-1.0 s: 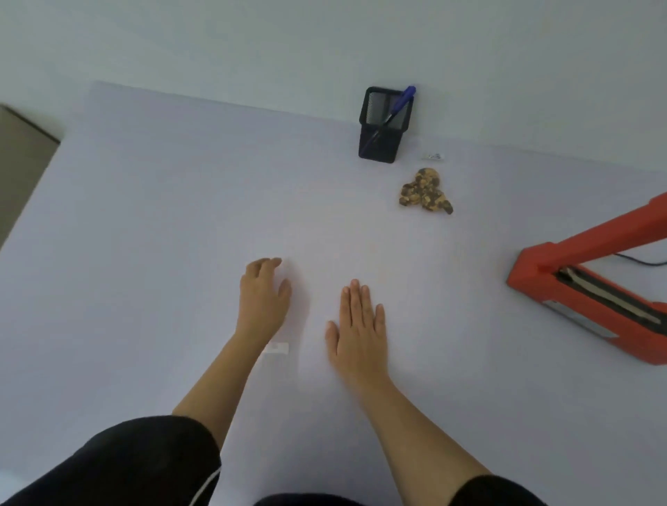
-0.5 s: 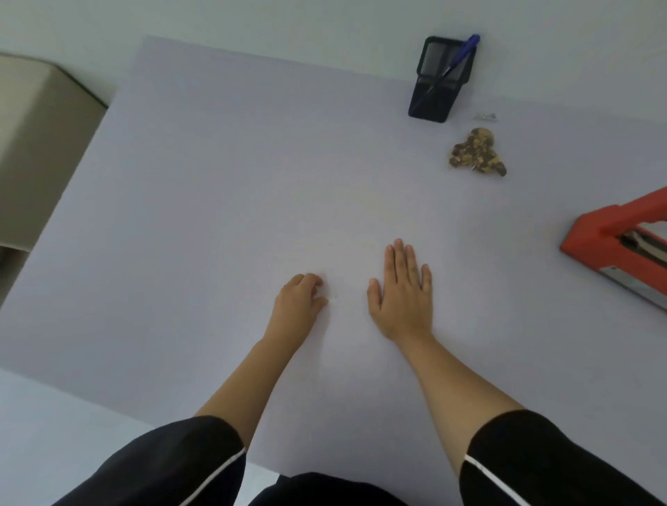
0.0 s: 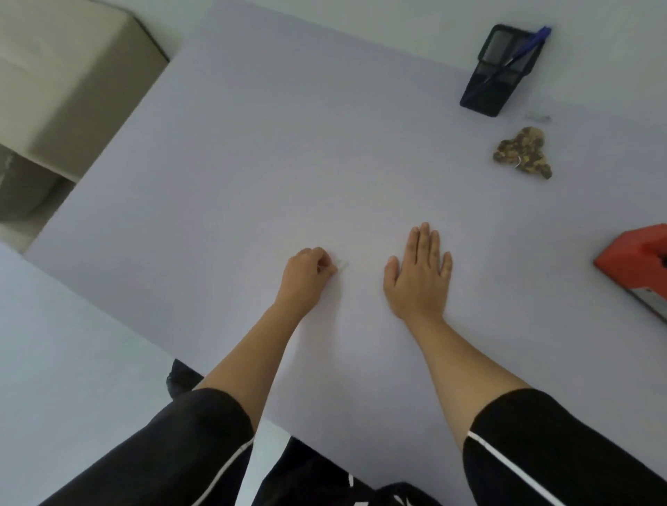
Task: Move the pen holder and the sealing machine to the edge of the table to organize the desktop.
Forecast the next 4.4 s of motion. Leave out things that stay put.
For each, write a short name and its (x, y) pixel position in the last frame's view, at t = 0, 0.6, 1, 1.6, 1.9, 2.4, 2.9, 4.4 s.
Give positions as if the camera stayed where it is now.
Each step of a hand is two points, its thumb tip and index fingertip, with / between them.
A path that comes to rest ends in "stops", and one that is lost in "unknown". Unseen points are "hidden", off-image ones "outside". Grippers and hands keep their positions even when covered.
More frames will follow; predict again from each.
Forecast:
small white paper strip: (340, 266) (120, 372) (89, 430) (210, 390) hidden hidden hidden hidden
red sealing machine: (638, 266) (638, 266) (638, 266) (638, 266) (638, 266) (638, 266) (638, 266) outside
left hand: (330, 265)/(327, 269) (128, 371)/(134, 373) (93, 433)/(98, 434) (208, 393)/(212, 392) (205, 395)/(206, 399) (102, 423)/(116, 413) (150, 391)/(172, 354) outside
right hand: (395, 262)/(418, 235) (189, 349)/(216, 307) (149, 407)/(153, 379) (246, 373)/(253, 351) (240, 372)/(250, 352) (137, 408)/(157, 377) (214, 402)/(255, 367) outside

